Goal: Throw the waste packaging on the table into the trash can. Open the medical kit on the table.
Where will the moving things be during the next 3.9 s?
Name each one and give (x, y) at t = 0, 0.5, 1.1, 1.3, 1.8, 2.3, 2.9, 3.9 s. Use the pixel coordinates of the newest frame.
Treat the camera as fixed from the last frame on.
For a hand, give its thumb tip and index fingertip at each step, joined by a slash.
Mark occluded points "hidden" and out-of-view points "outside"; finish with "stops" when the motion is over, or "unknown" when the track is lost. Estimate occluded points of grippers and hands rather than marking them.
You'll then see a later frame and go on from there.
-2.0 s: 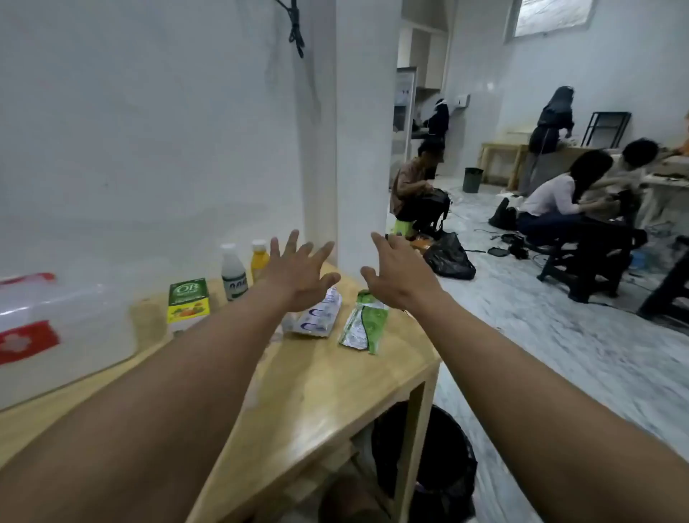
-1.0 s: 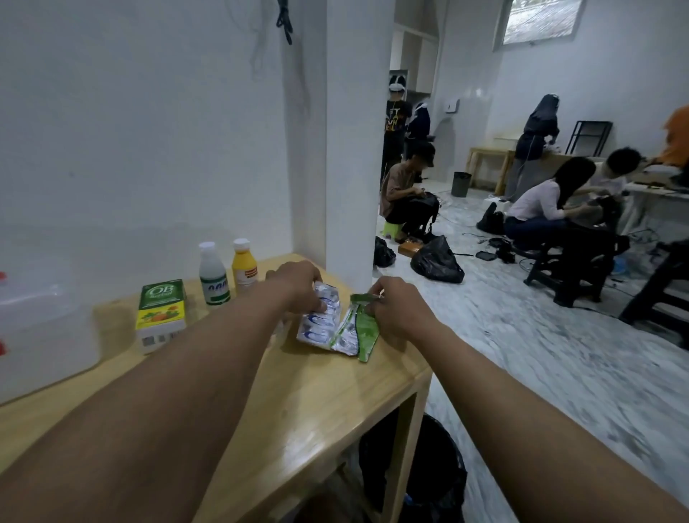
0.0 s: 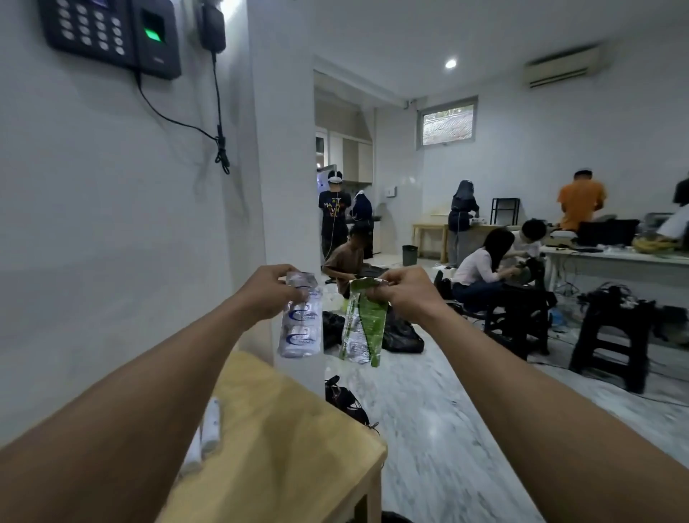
silver and purple wrapper: (300, 318) (344, 328) (362, 386) (362, 406) (375, 436) hidden hidden hidden
green foil wrapper: (364, 324) (387, 345) (398, 419) (403, 447) outside outside hidden hidden
left hand: (303, 299)/(305, 287) (345, 305)/(342, 300) (364, 367)/(359, 364) (365, 387)/(362, 383) (373, 415)/(372, 410) (371, 382)/(362, 377) (244, 325)/(236, 301) outside
right hand: (364, 292)/(371, 294) (387, 323)/(391, 322) (405, 404)/(404, 408) (403, 438)/(401, 440) (408, 485)/(404, 481) (413, 403)/(413, 407) (296, 318)/(305, 295) outside

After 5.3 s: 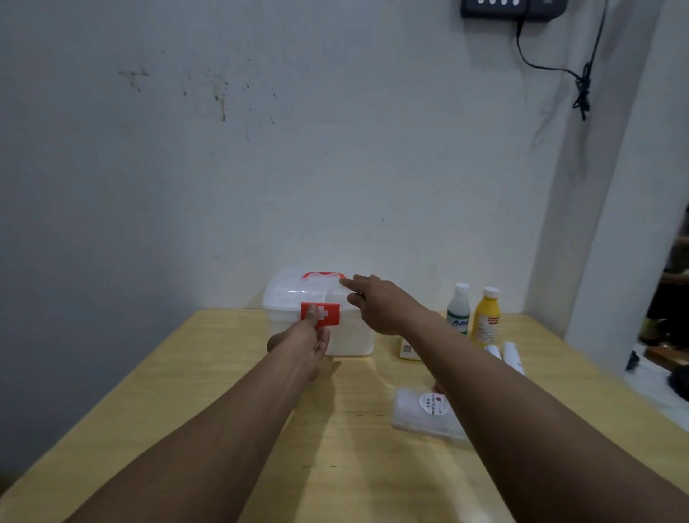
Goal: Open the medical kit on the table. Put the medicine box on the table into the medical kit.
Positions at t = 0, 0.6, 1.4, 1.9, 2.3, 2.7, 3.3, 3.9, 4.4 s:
left hand: (319, 300)/(310, 321) (315, 302)/(315, 317) (305, 288)/(265, 278) (301, 276)/(260, 270) (264, 235)/(255, 254) (265, 250)/(262, 225) (283, 261)/(265, 240) (304, 259)/(290, 242) (327, 303)/(315, 281)
right hand: (357, 295)/(345, 276) (356, 294)/(343, 275) (354, 294)/(363, 272) (354, 287)/(374, 270) (364, 253)/(377, 254) (365, 251)/(375, 240) (357, 276)/(375, 247) (366, 260)/(378, 248) (406, 320)/(410, 319)

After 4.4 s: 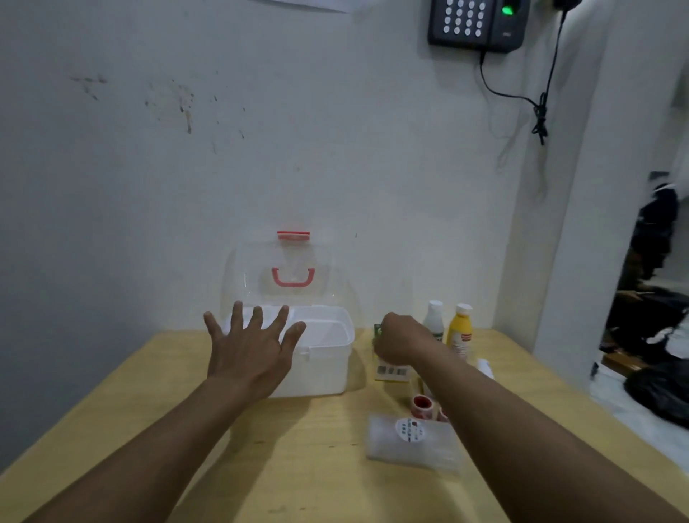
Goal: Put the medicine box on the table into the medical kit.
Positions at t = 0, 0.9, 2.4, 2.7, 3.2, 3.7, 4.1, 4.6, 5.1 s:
green and yellow medicine box: (392, 357) (370, 287) (317, 327) (317, 331) (310, 339) (302, 339) stops
left hand: (298, 324)/(286, 300) (280, 320)/(271, 306) (266, 328)/(270, 320) (267, 328)/(270, 319) (254, 323)/(257, 311) (254, 324)/(259, 312) (254, 325)/(260, 315) (254, 323)/(262, 313) (304, 339)/(301, 318)
right hand: (380, 339)/(385, 338) (376, 287)/(386, 275) (316, 316)/(311, 305) (317, 325)/(314, 314) (304, 308)/(309, 308) (278, 299)/(291, 292) (271, 292)/(285, 288) (276, 287)/(290, 288) (315, 289)/(321, 293)

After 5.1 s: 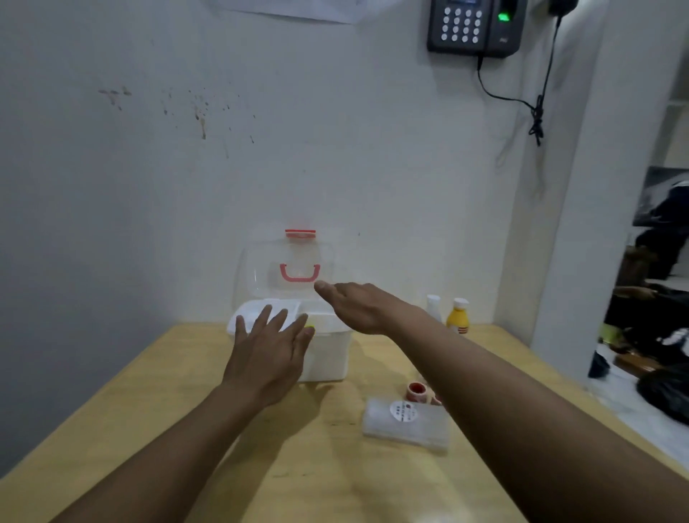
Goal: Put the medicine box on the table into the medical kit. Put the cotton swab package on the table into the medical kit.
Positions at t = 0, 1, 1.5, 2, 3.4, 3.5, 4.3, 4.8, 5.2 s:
clear cotton swab package: (406, 423) (389, 425) (368, 312) (323, 322) hidden hidden hidden hidden hidden
left hand: (306, 327)/(305, 309) (306, 344)/(296, 312) (277, 325)/(275, 302) (263, 324)/(269, 305) (252, 322)/(261, 308) stops
right hand: (317, 281)/(323, 287) (399, 436)/(372, 387) (376, 327)/(374, 293) (324, 316)/(330, 305) (269, 297)/(284, 296) (269, 298)/(280, 297) (268, 300)/(284, 300) (273, 288)/(283, 293) (271, 286)/(285, 293)

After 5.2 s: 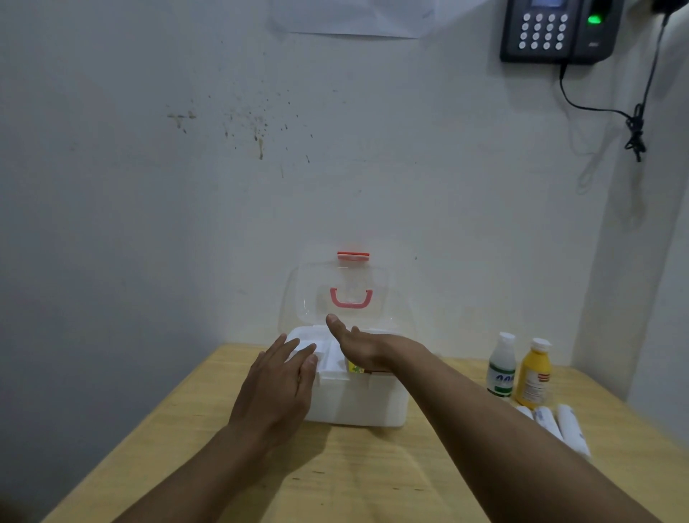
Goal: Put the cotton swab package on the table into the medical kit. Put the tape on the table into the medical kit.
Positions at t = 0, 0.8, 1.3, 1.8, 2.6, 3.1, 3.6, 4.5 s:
red and white tape roll: (496, 456) (496, 456) (496, 456) (496, 456) (488, 453) (422, 357) (325, 315) hidden
red and white tape roll: (529, 472) (529, 472) (529, 472) (529, 472) (537, 477) (477, 375) (371, 319) (321, 328)
left hand: (308, 357)/(315, 341) (368, 368)/(364, 336) (437, 390)/(424, 350) (505, 456)/(493, 416) (504, 453)/(490, 437) (438, 359)/(422, 339) (333, 317)/(324, 310) (310, 337)/(303, 330)
right hand: (326, 315)/(337, 320) (377, 303)/(388, 320) (442, 325)/(446, 325) (531, 443)/(527, 416) (534, 480)/(541, 472) (469, 377)/(475, 372) (361, 323)/(369, 316) (313, 334)/(321, 323)

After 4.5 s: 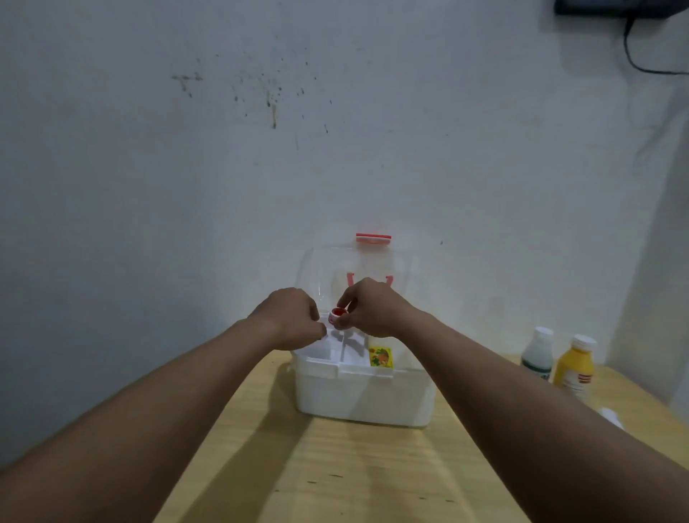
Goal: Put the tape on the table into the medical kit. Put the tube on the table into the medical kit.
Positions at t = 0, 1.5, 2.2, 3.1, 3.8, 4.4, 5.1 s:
short white tube: (544, 434) (544, 434) (544, 434) (534, 422) (512, 346) (389, 309) (331, 345)
long white tube: (607, 465) (607, 465) (607, 465) (582, 461) (589, 400) (465, 335) (362, 337)
left hand: (326, 325)/(318, 317) (426, 306)/(413, 272) (540, 418)/(525, 379) (541, 412)/(515, 401) (506, 341)/(497, 368) (393, 311)/(386, 318) (321, 341)/(323, 332)
right hand: (330, 322)/(338, 310) (459, 324)/(457, 307) (583, 421)/(586, 408) (549, 421)/(558, 415) (550, 370)/(560, 381) (450, 315)/(458, 333) (353, 321)/(370, 319)

